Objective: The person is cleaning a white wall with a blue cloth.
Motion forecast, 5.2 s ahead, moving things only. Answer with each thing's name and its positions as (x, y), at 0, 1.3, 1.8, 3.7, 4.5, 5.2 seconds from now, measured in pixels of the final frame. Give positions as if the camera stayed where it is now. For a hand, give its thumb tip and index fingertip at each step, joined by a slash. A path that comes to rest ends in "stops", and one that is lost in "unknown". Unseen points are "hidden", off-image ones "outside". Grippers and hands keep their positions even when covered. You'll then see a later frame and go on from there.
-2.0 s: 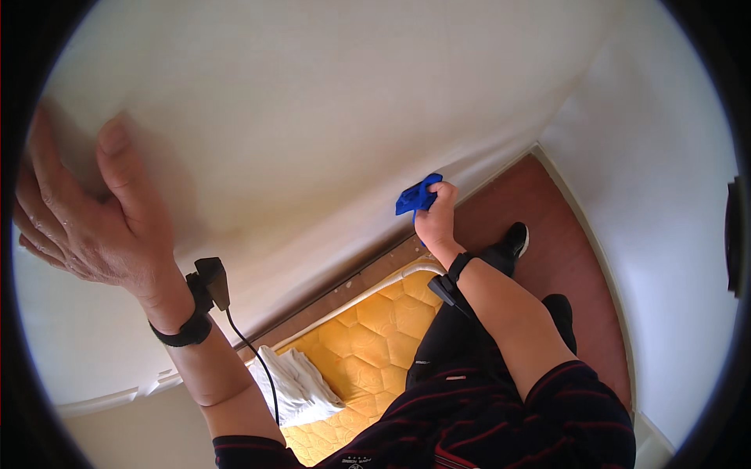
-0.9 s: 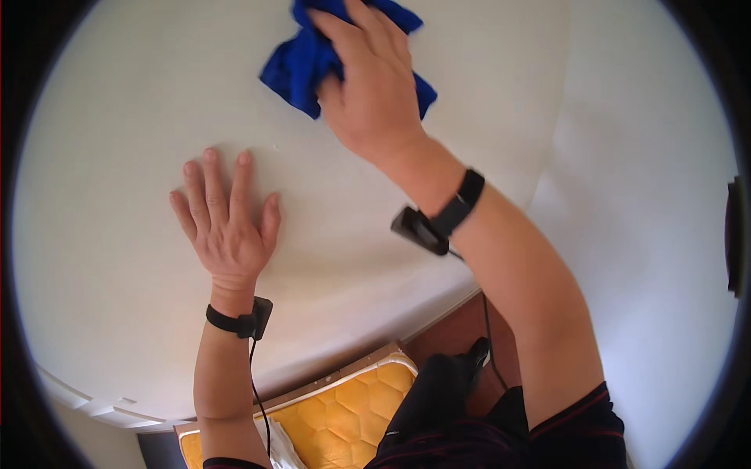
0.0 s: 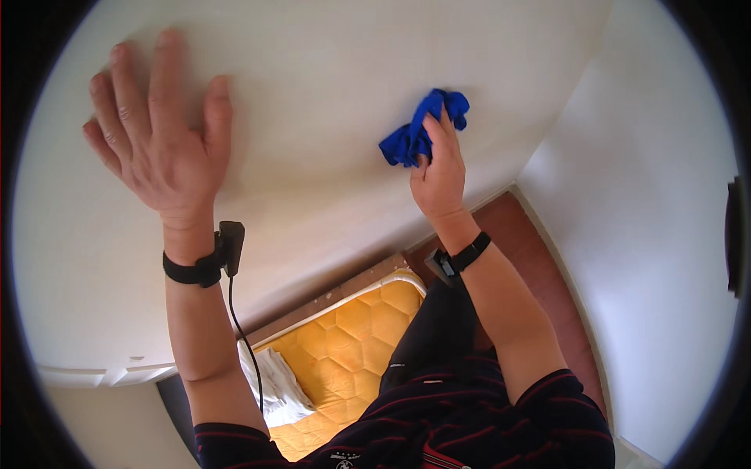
blue cloth: (424, 127) (422, 200) (439, 193) outside (465, 59) (460, 177)
left hand: (222, 70)/(177, 34) (210, 79)/(161, 39) (203, 85)/(154, 49) outside outside outside
right hand: (423, 153)/(423, 112) (420, 198)/(423, 187) (456, 183)/(445, 186) unknown

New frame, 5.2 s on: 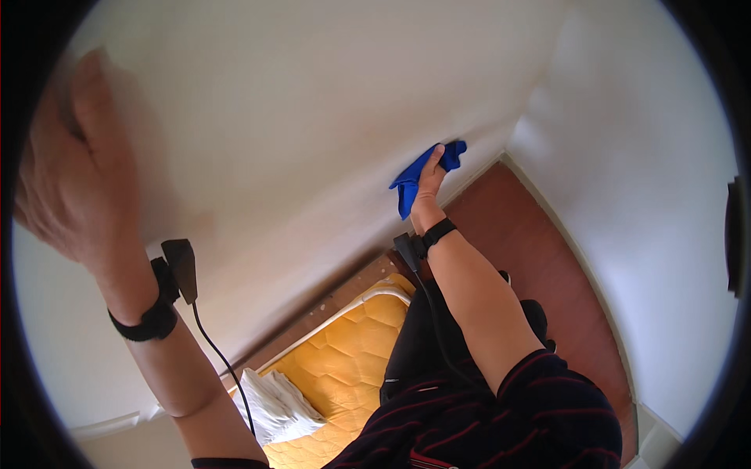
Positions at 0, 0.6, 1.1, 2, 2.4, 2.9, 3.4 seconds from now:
blue cloth: (422, 174) (424, 164) (432, 105) hidden hidden hidden hidden
right hand: (437, 144)/(446, 145) (448, 139)/(427, 142) (447, 70)/(446, 75) unknown

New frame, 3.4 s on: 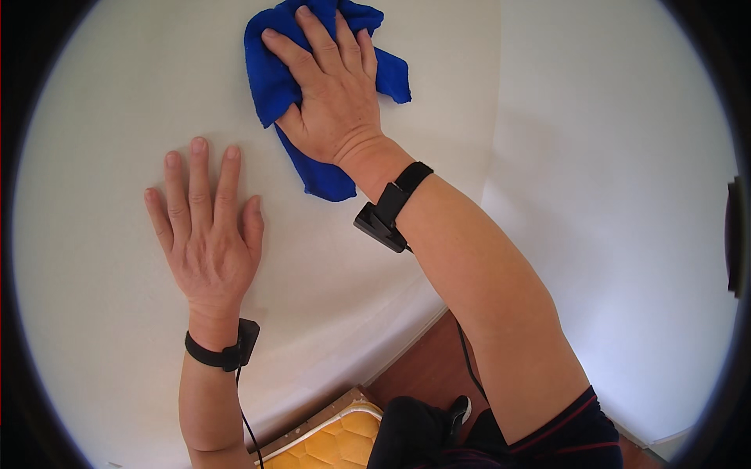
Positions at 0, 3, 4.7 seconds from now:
blue cloth: (322, 87) (406, 142) (427, 262)
right hand: (272, 98)/(265, 41) (380, 94)/(387, 37) (447, 239)/(433, 246)

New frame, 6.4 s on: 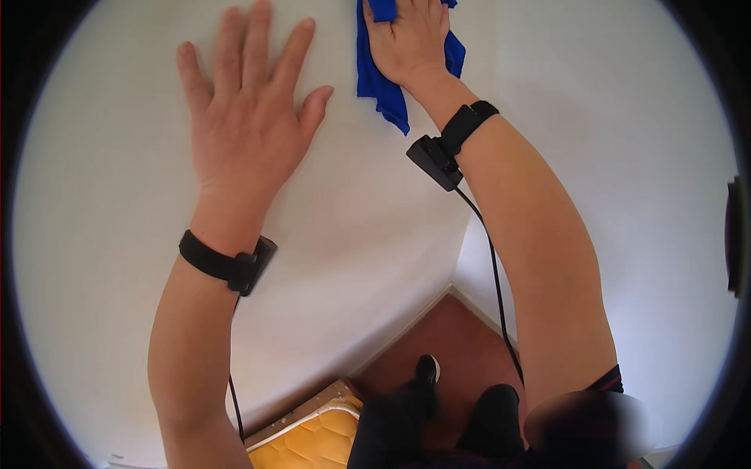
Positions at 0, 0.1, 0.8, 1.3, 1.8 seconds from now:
blue cloth: (402, 53) (411, 58) (419, 128) (434, 195) (437, 156)
left hand: (317, 84)/(311, 22) (319, 83)/(310, 20) outside unknown
right hand: (383, 20)/outside (394, 22)/outside (414, 110)/(432, 95) (453, 164)/(442, 173) (455, 126)/(438, 142)

